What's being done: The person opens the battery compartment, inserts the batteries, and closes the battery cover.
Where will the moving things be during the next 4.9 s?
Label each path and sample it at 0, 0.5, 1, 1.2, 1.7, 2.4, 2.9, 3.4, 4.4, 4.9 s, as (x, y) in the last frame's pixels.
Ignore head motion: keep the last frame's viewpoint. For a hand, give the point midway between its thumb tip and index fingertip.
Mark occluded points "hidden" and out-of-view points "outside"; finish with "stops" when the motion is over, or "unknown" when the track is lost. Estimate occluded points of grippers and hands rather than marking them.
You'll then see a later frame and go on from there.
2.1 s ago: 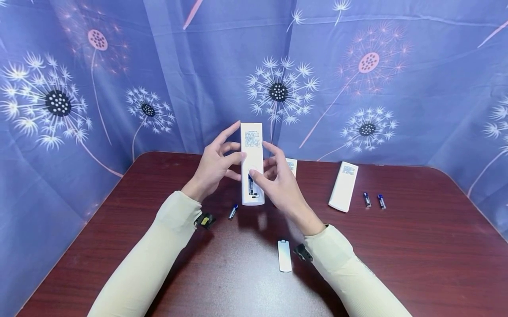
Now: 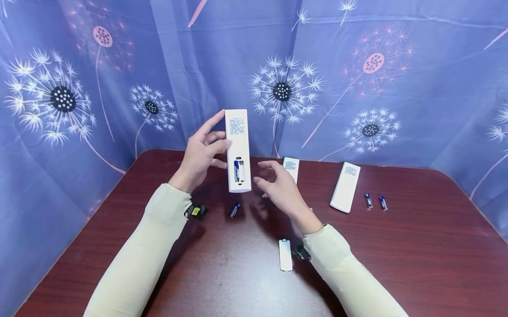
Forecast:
white remote control: (238, 151) (236, 149) (235, 148) (235, 148) (236, 148) (235, 148) (233, 146) (229, 144) (229, 146) (233, 148)
blue battery: (237, 171) (235, 169) (234, 168) (234, 168) (234, 168) (234, 168) (232, 167) (228, 164) (229, 165) (233, 168)
blue battery: (235, 210) (235, 210) (236, 207) (236, 207) (238, 207) (239, 208) (230, 214) (232, 215) (258, 193) (262, 173)
left hand: (230, 126) (229, 124) (227, 123) (227, 123) (227, 123) (227, 123) (224, 122) (219, 119) (221, 121) (225, 123)
right hand: (259, 172) (248, 192) (235, 212) (235, 211) (238, 215) (239, 214) (243, 218) (242, 218) (263, 192) (266, 175)

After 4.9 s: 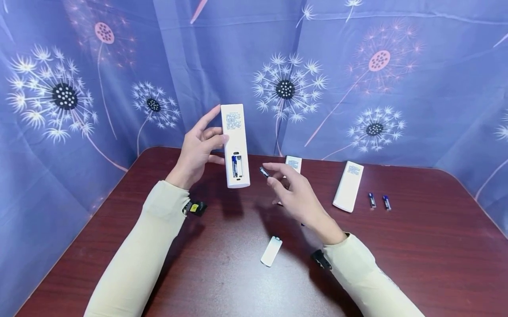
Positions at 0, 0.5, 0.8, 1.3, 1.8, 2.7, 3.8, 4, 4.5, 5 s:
white remote control: (236, 146) (242, 149) (244, 150) (248, 153) (251, 155) stops
blue battery: (235, 166) (241, 169) (243, 171) (246, 174) stops
blue battery: (265, 173) (252, 171) (251, 174) (251, 175) (253, 176) stops
left hand: (227, 122) (234, 123) (236, 125) (241, 127) (245, 129) (248, 131) (242, 129) stops
right hand: (268, 174) (257, 174) (254, 176) (256, 172) (257, 170) (261, 167) (275, 217) (274, 239) (276, 253) (269, 250)

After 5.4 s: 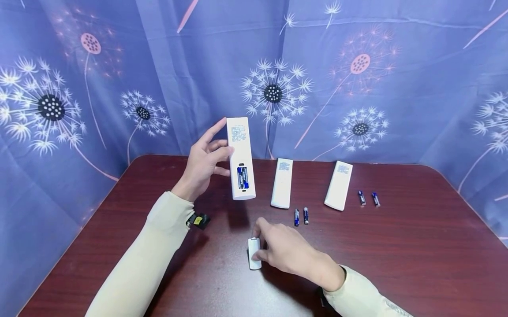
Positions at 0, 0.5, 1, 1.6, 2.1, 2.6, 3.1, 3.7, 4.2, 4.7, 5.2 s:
white remote control: (241, 158) (241, 158) (241, 158) (242, 157) (244, 158) (246, 159) (247, 159) (250, 162) stops
white battery cover: (254, 254) (249, 246) (257, 213) (259, 190) (251, 178) (248, 180) (248, 181) (251, 183) stops
left hand: (232, 134) (231, 133) (232, 133) (233, 132) (235, 132) (237, 133) (238, 134) (241, 135) stops
right hand: (257, 248) (250, 240) (260, 209) (263, 185) (256, 171) (252, 172) (252, 172) (260, 156) stops

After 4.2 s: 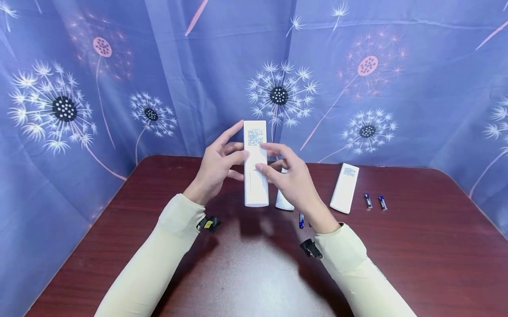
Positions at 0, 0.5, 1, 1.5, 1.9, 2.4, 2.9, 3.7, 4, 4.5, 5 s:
white remote control: (256, 163) (257, 164) (256, 163) (256, 164) (256, 165) (256, 165) (253, 164) (233, 158) (229, 164) (226, 176) (221, 181)
white battery cover: (256, 185) (256, 185) (256, 185) (257, 185) (257, 186) (256, 185) (253, 184) (235, 179) (228, 184) (222, 193) (217, 196)
left hand: (248, 137) (248, 137) (248, 137) (249, 137) (249, 137) (248, 137) (245, 136) (228, 138) (225, 146) (224, 160) (223, 167)
right hand: (262, 157) (261, 157) (261, 158) (262, 154) (264, 152) (265, 152) (261, 155) (241, 158) (234, 162) (230, 173) (226, 178)

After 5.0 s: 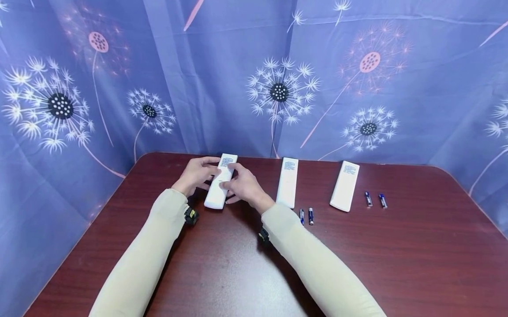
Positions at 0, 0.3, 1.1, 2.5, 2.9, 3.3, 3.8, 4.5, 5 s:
left hand: (223, 165) (222, 168) (218, 170) (228, 152) (241, 150) (252, 151) (264, 153) (277, 158) (282, 161)
right hand: (226, 176) (225, 178) (223, 181) (240, 172) (257, 164) (270, 160) (283, 162) (296, 165) (300, 171)

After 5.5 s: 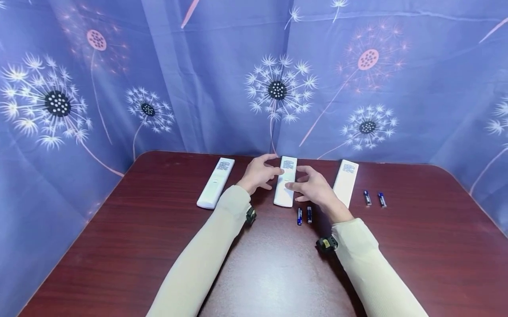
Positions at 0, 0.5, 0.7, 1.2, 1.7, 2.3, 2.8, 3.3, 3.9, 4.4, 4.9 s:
white remote control: (286, 181) (286, 183) (287, 182) (285, 181) (283, 175) (282, 167) (283, 162) (282, 160) (283, 160) stops
left hand: (283, 163) (284, 170) (284, 171) (284, 166) (282, 157) (280, 144) (276, 136) (276, 133) stops
right hand: (295, 176) (292, 178) (292, 180) (292, 177) (291, 172) (287, 170) (287, 168) (288, 169) (287, 171) stops

